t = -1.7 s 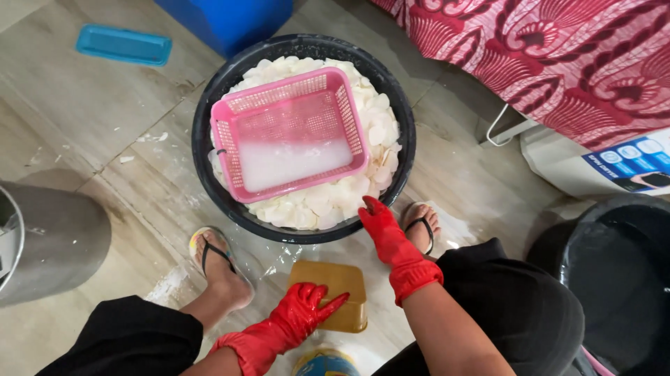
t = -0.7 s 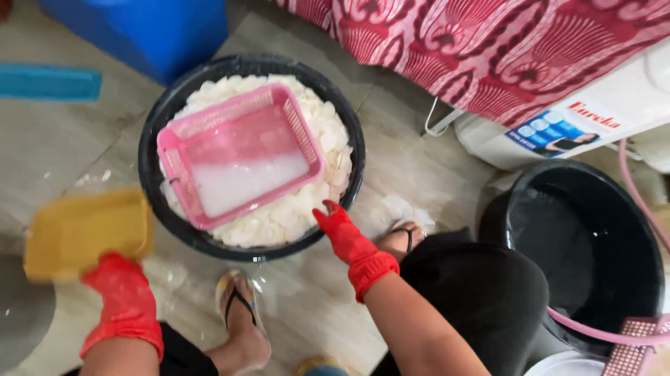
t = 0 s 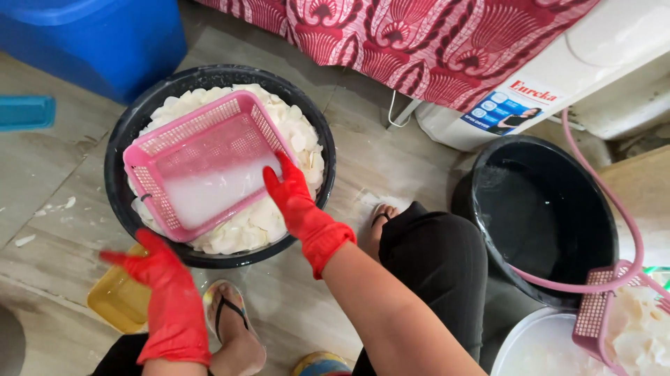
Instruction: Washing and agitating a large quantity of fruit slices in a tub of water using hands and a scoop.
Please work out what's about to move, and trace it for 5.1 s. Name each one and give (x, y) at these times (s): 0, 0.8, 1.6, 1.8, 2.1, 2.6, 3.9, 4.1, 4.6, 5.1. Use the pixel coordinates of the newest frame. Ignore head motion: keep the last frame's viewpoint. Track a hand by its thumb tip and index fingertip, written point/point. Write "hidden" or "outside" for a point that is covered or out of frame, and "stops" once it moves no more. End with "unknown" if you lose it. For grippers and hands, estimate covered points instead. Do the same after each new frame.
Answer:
left hand: (127, 246)/(116, 250) (297, 241)/(281, 226) (284, 252)/(282, 231) (282, 254)/(281, 232) (283, 257)/(280, 231) (288, 250)/(281, 231) (284, 220)/(282, 232) (285, 224)/(286, 233) (301, 229)/(295, 227) (309, 236)/(301, 216)
right hand: (264, 173)/(275, 158) (280, 167)/(286, 151) (315, 162)/(325, 148) (323, 156)/(332, 144) (334, 150)/(349, 138) (337, 156)/(343, 148) (338, 159)/(337, 147) (326, 163)/(322, 147) (323, 171)/(317, 159) (333, 158)/(333, 143)

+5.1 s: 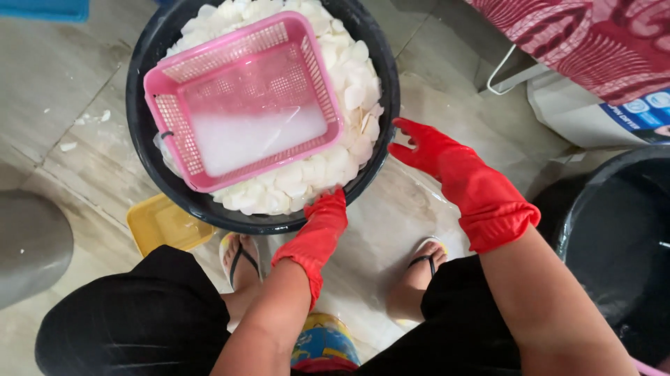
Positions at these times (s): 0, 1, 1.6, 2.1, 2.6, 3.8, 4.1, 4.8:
pink hose: (649, 369) (649, 369) (649, 369) (649, 369) (649, 369) (649, 369) (659, 369) (615, 145)
left hand: (341, 213)/(338, 185) (320, 226)/(303, 206) (305, 233)/(307, 204) (300, 237)/(307, 204) (301, 233)/(308, 203) (297, 227)/(298, 204) (297, 229)/(296, 202) (323, 224)/(316, 195)
right hand: (390, 147)/(397, 120) (398, 158)/(402, 137) (435, 159)/(447, 135) (428, 155)/(436, 133) (461, 148)/(473, 130) (581, 272)/(581, 281) (557, 261)/(554, 261) outside

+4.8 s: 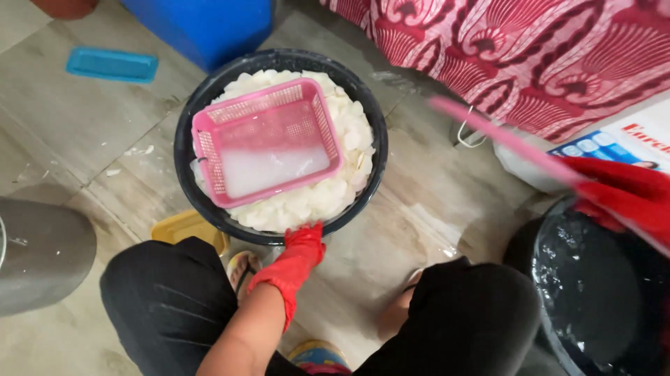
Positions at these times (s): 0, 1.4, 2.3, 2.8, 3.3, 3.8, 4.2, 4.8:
pink perforated basket: (267, 142) (267, 142) (271, 109) (262, 69) (188, 93) (97, 147) (110, 150) (110, 150)
pink hose: (544, 162) (497, 218) (441, 197) (406, 169) stops
pile of white fruit slices: (304, 201) (304, 201) (304, 201) (304, 201) (304, 201) (304, 201) (304, 201) (281, 138)
left hand: (325, 247)/(320, 222) (277, 217)/(267, 209) (245, 188)/(239, 198) (215, 134)/(210, 140) (174, 170)/(175, 172) (121, 179)/(133, 180) (218, 191)/(212, 190) (270, 163)/(264, 178)
right hand: (604, 187)/(600, 160) (377, 145)/(371, 112) (322, 126)/(341, 114) (339, 84)/(353, 67) (314, 128)/(331, 121) (331, 167)/(355, 163) (340, 158)/(348, 175) (302, 146)/(296, 157)

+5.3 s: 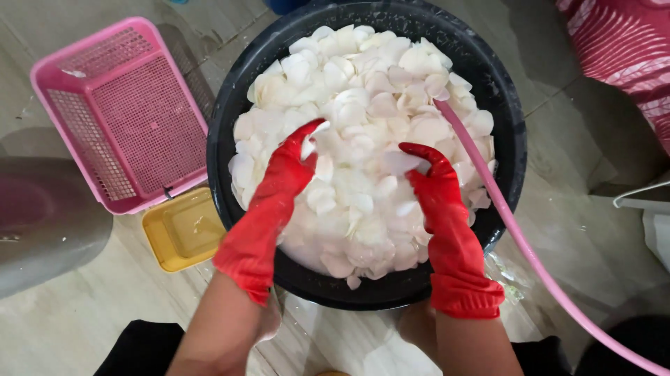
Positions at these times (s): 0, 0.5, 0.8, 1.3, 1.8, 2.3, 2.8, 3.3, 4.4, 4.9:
pile of white fruit slices: (361, 151) (368, 147) (368, 149) (378, 149) (375, 152) (375, 151) (398, 133) (381, 140) (429, 189) (379, 164)
left hand: (319, 154)/(318, 122) (288, 168)/(266, 166) (320, 174)/(313, 188) (358, 162)/(332, 133) (281, 174)/(258, 159) (325, 189)/(317, 202) (341, 145)/(320, 121) (294, 144)/(273, 128) (367, 131)/(318, 103) (299, 186)/(273, 183)
right hand: (406, 172)/(409, 145) (445, 184)/(442, 201) (432, 176)/(427, 194) (404, 167)/(412, 163) (438, 189)/(467, 178) (418, 184)/(408, 190) (395, 161)/(418, 142) (434, 177)/(458, 179) (407, 138)/(427, 118) (432, 192)/(448, 198)

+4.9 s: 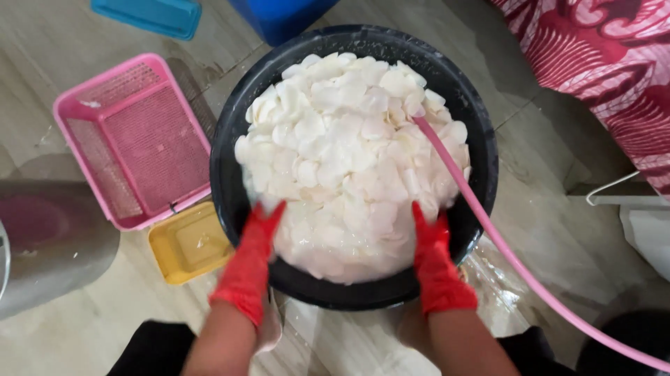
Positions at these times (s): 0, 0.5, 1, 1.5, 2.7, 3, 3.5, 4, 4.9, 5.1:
left hand: (291, 200)/(267, 199) (314, 192)/(334, 198) (310, 149)/(295, 121) (350, 190)/(361, 167) (378, 154)/(368, 136) (350, 192)/(354, 185) (315, 209)/(313, 212) (302, 219)/(288, 211) (328, 198)/(311, 178) (315, 228)/(298, 226)
right hand: (413, 198)/(430, 205) (376, 202)/(374, 197) (392, 165)/(404, 146) (369, 203)/(380, 169) (409, 191)/(423, 174) (380, 219)/(384, 198) (373, 222)/(388, 210) (407, 197)/(420, 182) (374, 189)/(386, 180) (408, 192)/(410, 183)

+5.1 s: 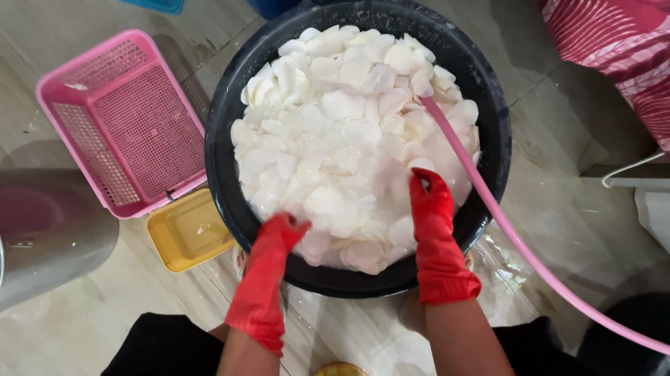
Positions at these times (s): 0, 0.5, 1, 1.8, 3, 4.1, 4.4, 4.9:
left hand: (312, 221)/(296, 218) (335, 197)/(327, 183) (318, 202)/(287, 185) (330, 176)/(316, 162) (300, 193)/(290, 190) (292, 199)/(270, 194) (283, 211)/(306, 208) (330, 155)/(313, 127)
right hand: (410, 183)/(413, 173) (373, 183)/(379, 165) (396, 192)/(427, 188) (386, 168)/(402, 168) (430, 218)/(415, 208) (422, 192)/(445, 193) (404, 183)/(427, 176) (384, 154)/(409, 127)

